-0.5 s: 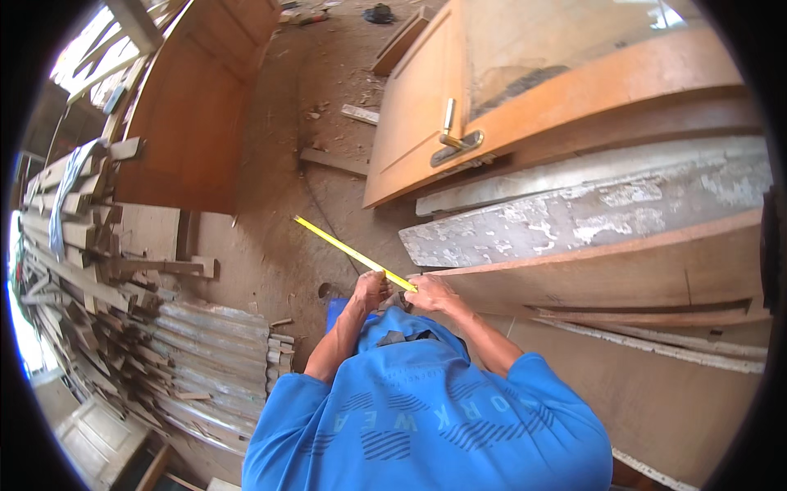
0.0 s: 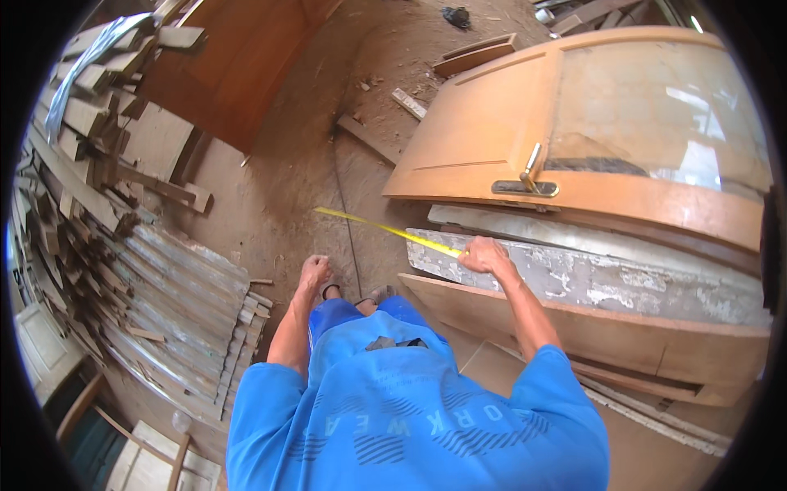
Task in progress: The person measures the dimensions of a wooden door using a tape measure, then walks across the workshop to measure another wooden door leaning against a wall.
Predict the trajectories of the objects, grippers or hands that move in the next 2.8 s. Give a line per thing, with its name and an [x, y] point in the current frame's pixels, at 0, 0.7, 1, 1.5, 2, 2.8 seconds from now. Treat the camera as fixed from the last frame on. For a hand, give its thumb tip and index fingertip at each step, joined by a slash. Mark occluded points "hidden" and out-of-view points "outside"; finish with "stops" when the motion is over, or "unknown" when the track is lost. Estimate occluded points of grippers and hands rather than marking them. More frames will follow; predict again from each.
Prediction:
yellow tape measure: [406, 234] [411, 196] [418, 197] [453, 195] stops
left hand: [326, 258]/[328, 263] [337, 350]/[340, 351] [335, 331]/[338, 333] [325, 325]/[327, 327] [333, 329]/[336, 331] [333, 323]/[335, 326]
right hand: [464, 259]/[468, 256] [446, 196]/[453, 193] [458, 198]/[463, 194] [528, 210]/[530, 198] [534, 209]/[534, 190] [534, 207]/[535, 190]

